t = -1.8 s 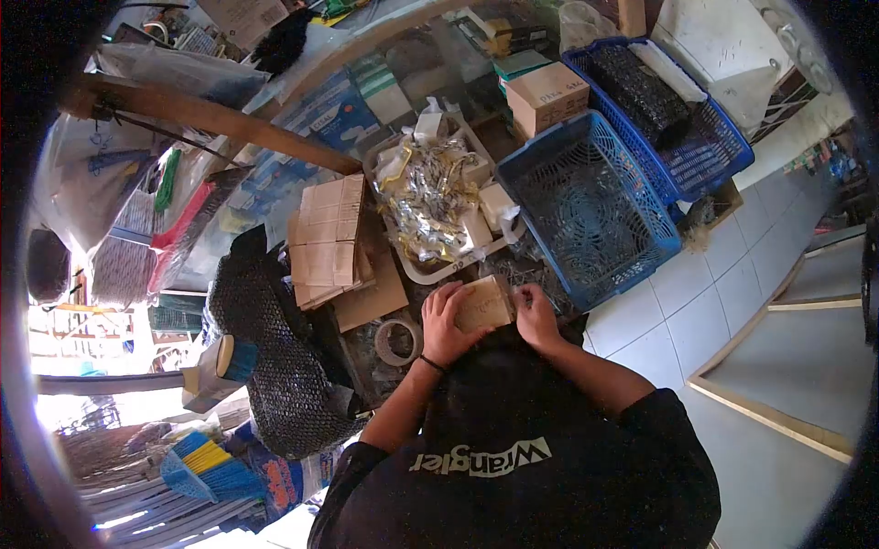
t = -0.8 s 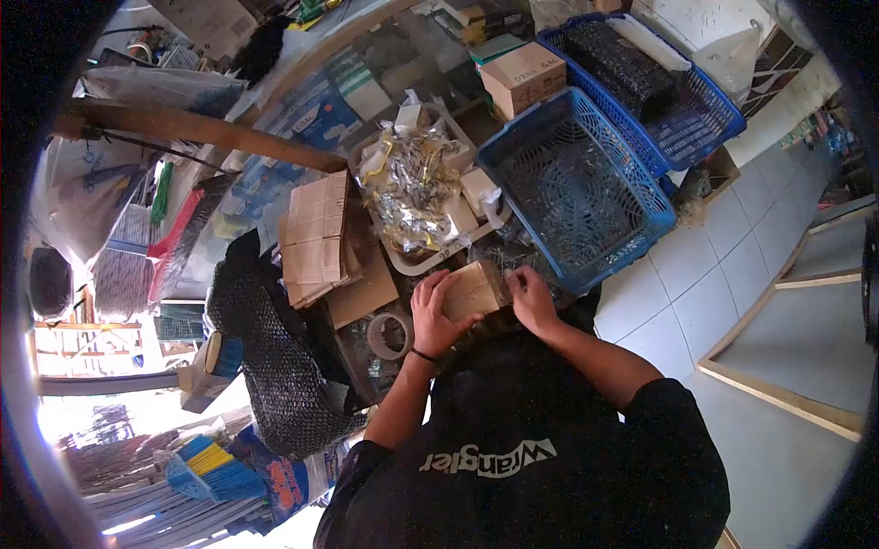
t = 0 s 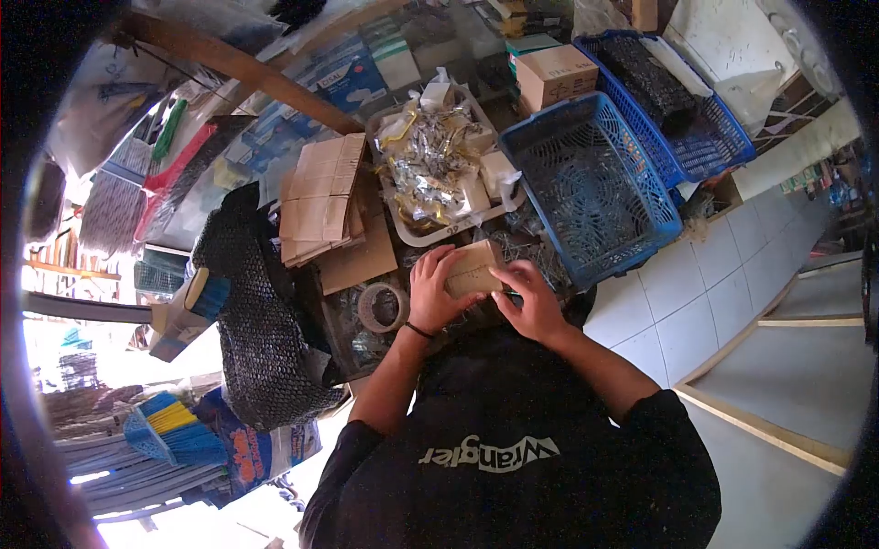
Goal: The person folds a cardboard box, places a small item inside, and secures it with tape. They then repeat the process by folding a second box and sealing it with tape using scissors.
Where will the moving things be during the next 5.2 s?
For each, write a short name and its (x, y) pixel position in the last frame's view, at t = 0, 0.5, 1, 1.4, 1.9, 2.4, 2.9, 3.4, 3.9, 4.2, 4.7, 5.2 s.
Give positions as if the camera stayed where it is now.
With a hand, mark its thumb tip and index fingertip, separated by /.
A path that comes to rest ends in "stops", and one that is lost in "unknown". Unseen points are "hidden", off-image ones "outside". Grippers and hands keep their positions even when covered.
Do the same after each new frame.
small folded cardboard box: (471, 270) (478, 265) (497, 254) (472, 266) (443, 281) (371, 298) (327, 305) (338, 309) (398, 320) (407, 304) (365, 347) (365, 347)
roll of clear tape: (382, 307) (382, 307) (382, 307) (382, 307) (382, 307) (382, 307) (382, 307) (382, 307) (382, 307) (382, 307) (384, 304) (375, 358)
left hand: (481, 294)/(461, 251) (481, 293)/(462, 250) (488, 287)/(460, 248) (479, 300)/(458, 246) (439, 291)/(427, 255) (348, 286)/(394, 263) (330, 294)/(376, 269) (344, 296)/(391, 273) (418, 335)/(435, 320) (391, 353)/(405, 343) (377, 368)/(377, 360) (358, 365)/(359, 356)
right hand: (497, 296)/(495, 270) (501, 301)/(511, 268) (525, 309)/(518, 273) (507, 305)/(501, 256) (525, 297)/(525, 286) (489, 269)/(488, 266) (419, 321)/(413, 301) (395, 362)/(375, 330) (445, 323)/(445, 256) (455, 311)/(436, 260) (389, 337)/(388, 324) (367, 380)/(375, 364)

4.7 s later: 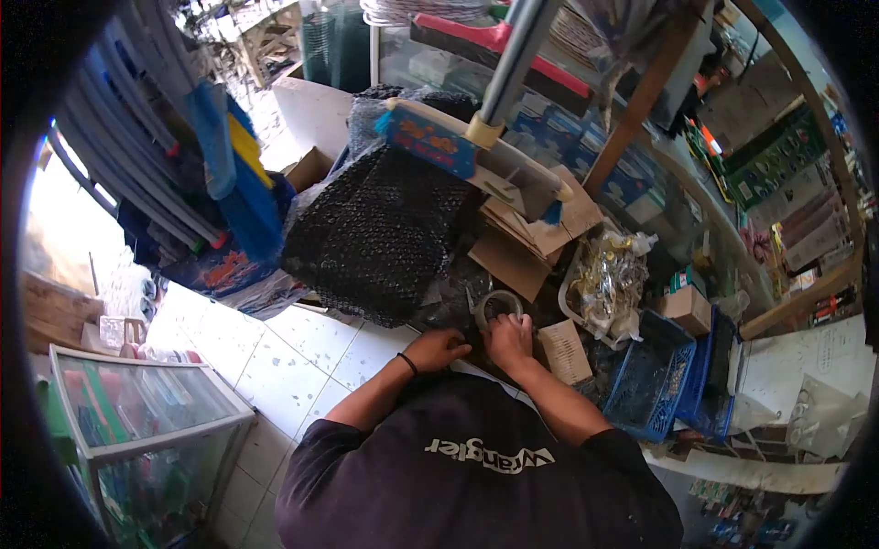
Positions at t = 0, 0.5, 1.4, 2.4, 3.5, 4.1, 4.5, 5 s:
roll of clear tape: (500, 312) (481, 343) (489, 359) (477, 367) (486, 397) (499, 397) (490, 394) (478, 396)
left hand: (470, 349)/(462, 340) (470, 335)/(466, 328) (476, 341)/(481, 330) (458, 333)/(452, 336) (473, 357)/(480, 344) (493, 363)/(501, 340) (487, 356)/(489, 341) (471, 355)/(466, 347)
right hand: (483, 335)/(492, 327) (479, 355)/(486, 349) (482, 358)/(481, 360) (471, 370)/(468, 371) (489, 351)/(485, 350) (506, 349)/(506, 346) (498, 350)/(499, 345) (481, 349)/(482, 343)

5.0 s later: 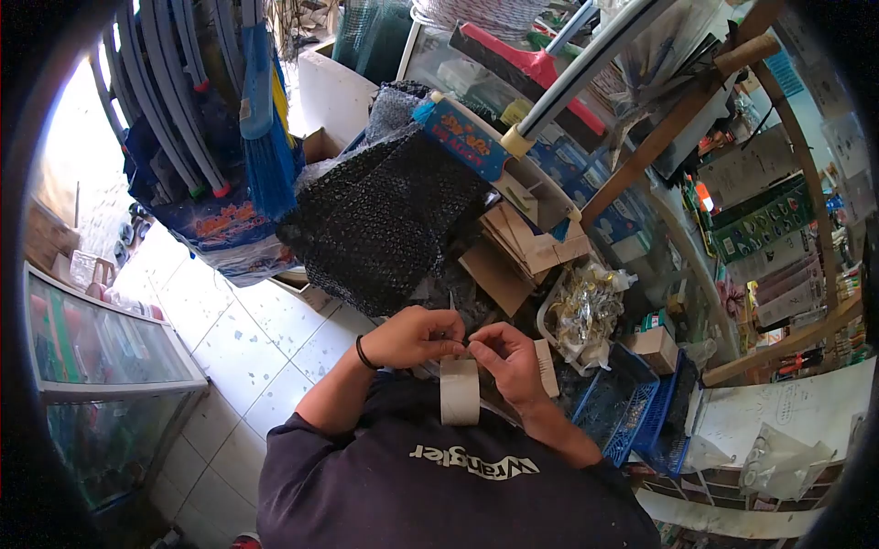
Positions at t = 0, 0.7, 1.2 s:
left hand: (461, 350)/(457, 341) (445, 337)/(443, 334) (466, 337)/(466, 333)
right hand: (472, 346)/(472, 340) (454, 341)/(464, 327) (462, 344)/(470, 327)

